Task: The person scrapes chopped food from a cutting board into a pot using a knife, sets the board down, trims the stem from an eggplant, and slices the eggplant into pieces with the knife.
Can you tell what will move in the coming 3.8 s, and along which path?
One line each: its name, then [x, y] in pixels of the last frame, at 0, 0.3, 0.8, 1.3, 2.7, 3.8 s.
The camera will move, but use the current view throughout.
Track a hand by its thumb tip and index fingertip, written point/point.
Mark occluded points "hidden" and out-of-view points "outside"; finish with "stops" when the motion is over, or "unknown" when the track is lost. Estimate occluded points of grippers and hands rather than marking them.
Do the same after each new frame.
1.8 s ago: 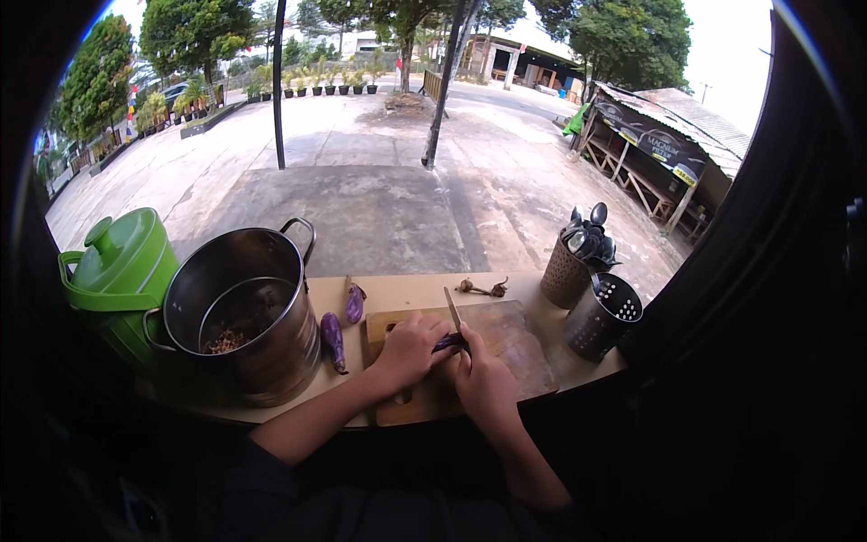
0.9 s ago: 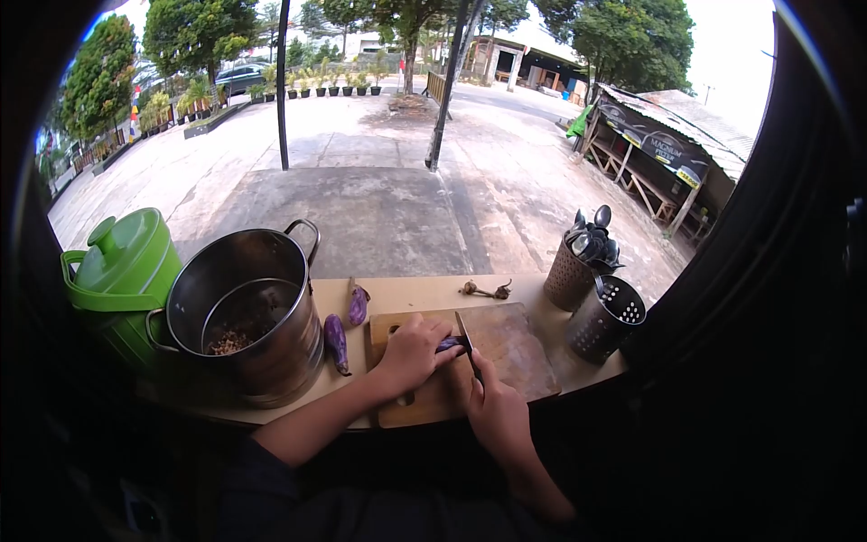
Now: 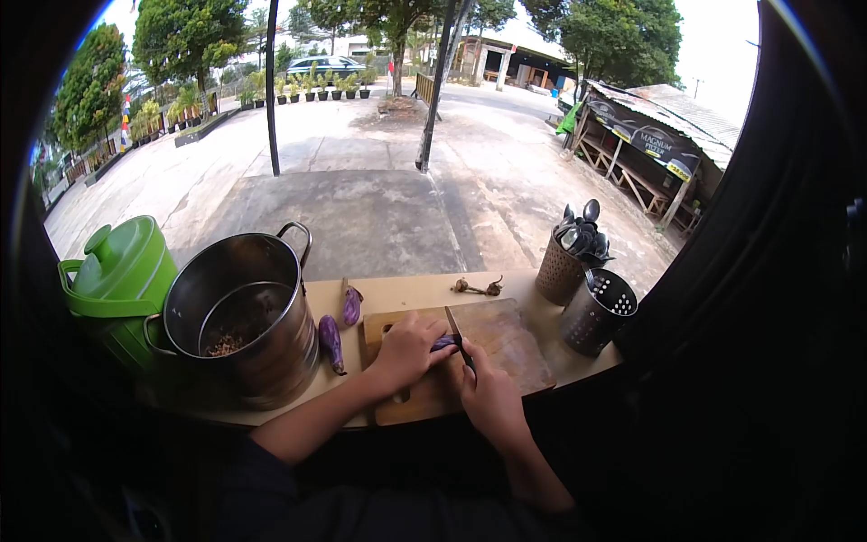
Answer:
black-handled knife: [459, 340] [460, 345] [459, 343] [460, 346] [461, 368] [489, 370]
right hand: [465, 371]/[468, 341] [467, 378]/[469, 350] [466, 372]/[469, 347] [467, 376]/[468, 349] [471, 401]/[471, 374] [498, 394]/[498, 368]

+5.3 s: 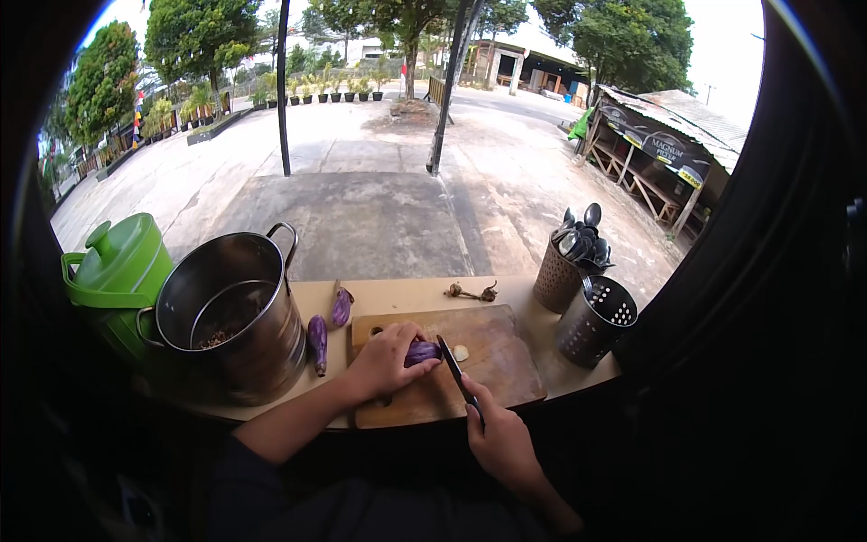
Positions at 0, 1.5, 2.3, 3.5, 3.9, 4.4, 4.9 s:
black-handled knife: [457, 371] [439, 339] [441, 348] [443, 363] [467, 364] [480, 368] [461, 369]
left hand: [433, 362]/[419, 339] [434, 364]/[422, 344] [435, 362]/[421, 342] [434, 364]/[421, 341] [439, 364]/[425, 340] [433, 372]/[440, 337] [448, 386]/[455, 353]
right hand: [470, 412]/[468, 378] [446, 367]/[450, 341] [449, 381]/[450, 353] [452, 397]/[454, 372] [471, 392]/[472, 356] [483, 394]/[495, 369] [471, 394]/[479, 375]

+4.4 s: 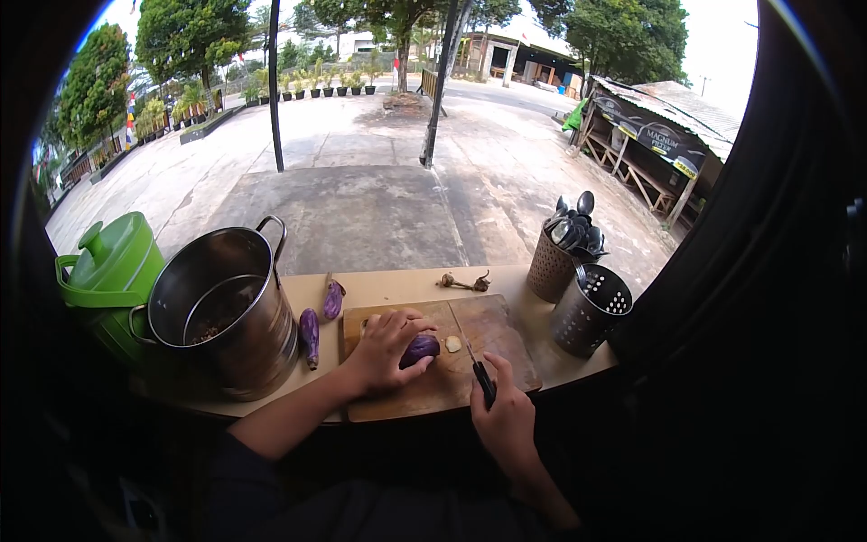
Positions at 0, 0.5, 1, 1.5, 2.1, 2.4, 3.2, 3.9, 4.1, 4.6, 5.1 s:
black-handled knife: [473, 359] [454, 360] [467, 365] [457, 373] [447, 357] [433, 330] [436, 336] [437, 339] [436, 338] [432, 332] [440, 349]
left hand: [425, 363]/[432, 328] [441, 377]/[447, 344] [427, 360]/[429, 330] [425, 364]/[431, 341] [428, 360]/[428, 342] [426, 360]/[426, 341] [427, 360]/[426, 343] [427, 357]/[416, 341] stops
right hand: [476, 385]/[488, 360] [464, 385]/[472, 365] [474, 393]/[479, 362] [467, 407]/[467, 376] [457, 391]/[455, 361] [443, 363]/[442, 336] [444, 374]/[446, 345] [444, 377]/[446, 351] [446, 375]/[446, 348] [442, 366]/[445, 341] [447, 382]/[451, 357]

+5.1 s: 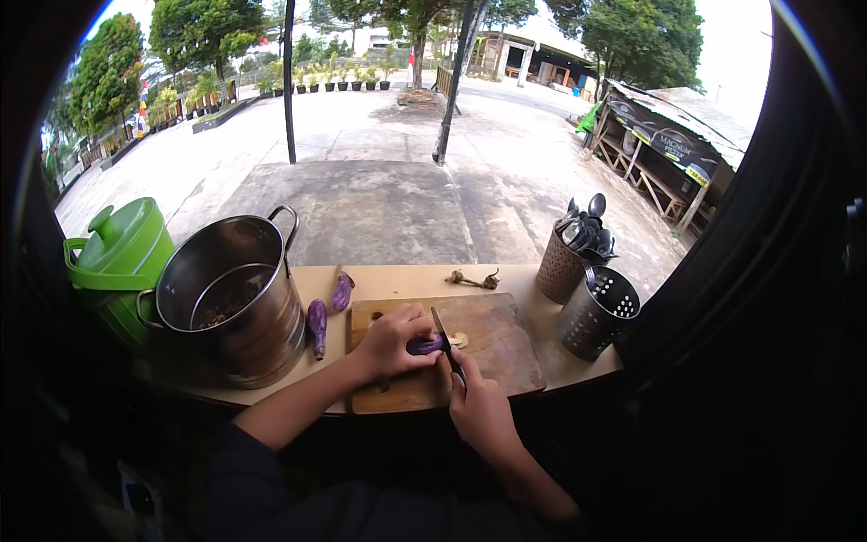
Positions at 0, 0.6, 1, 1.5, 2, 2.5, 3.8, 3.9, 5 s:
black-handled knife: [447, 344] [446, 346] [445, 351] [444, 353] [453, 366] [463, 375] [449, 347] [446, 340] [450, 351]
right hand: [453, 378]/[457, 352] [452, 382]/[455, 356] [452, 381]/[454, 356] [452, 381]/[453, 357] [466, 397]/[466, 369] [473, 408]/[473, 376] [457, 381]/[458, 353] [455, 374]/[455, 345] [459, 387]/[459, 357]

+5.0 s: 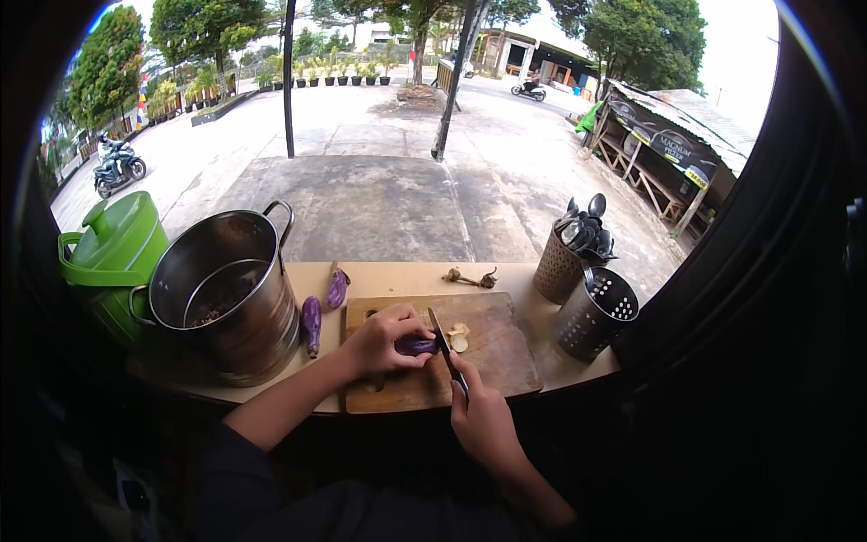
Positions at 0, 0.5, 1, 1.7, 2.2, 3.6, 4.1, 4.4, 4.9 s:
black-handled knife: [446, 351] [435, 326] [451, 371] [450, 368] [447, 365] [448, 369] [481, 361] [463, 379] [451, 371]
right hand: [455, 389]/[455, 358] [442, 359]/[444, 332] [458, 407]/[461, 375] [458, 406]/[459, 376] [454, 396]/[455, 369] [457, 400]/[459, 374] [482, 396]/[486, 363] [468, 410]/[470, 375] [458, 409]/[460, 374]

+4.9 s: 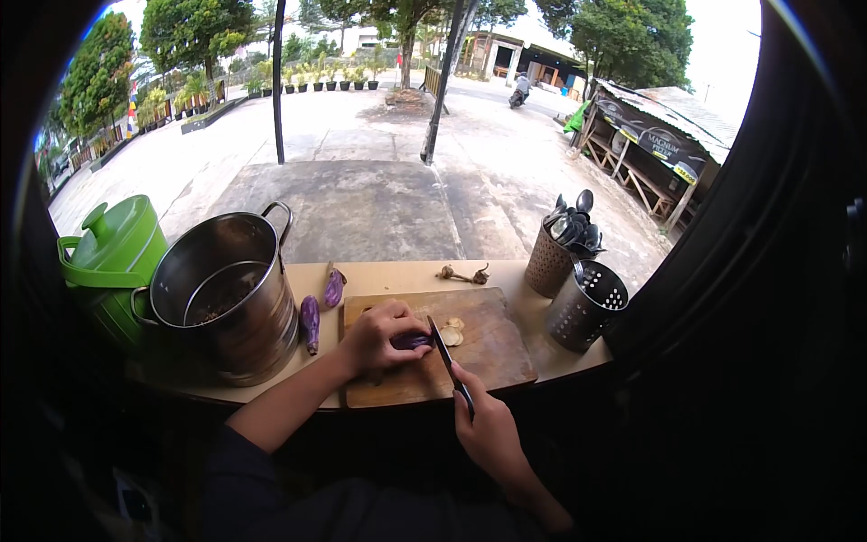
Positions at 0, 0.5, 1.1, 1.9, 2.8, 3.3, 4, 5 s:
black-handled knife: [448, 362] [430, 318] [441, 322] [429, 314] [429, 311] [429, 316] [434, 332] [435, 341]
right hand: [457, 399]/[457, 365] [436, 358]/[439, 329] [447, 348]/[447, 324] [436, 343]/[438, 317] [433, 341]/[437, 315] [436, 352]/[440, 326] [439, 370]/[445, 344] [441, 376]/[445, 353]

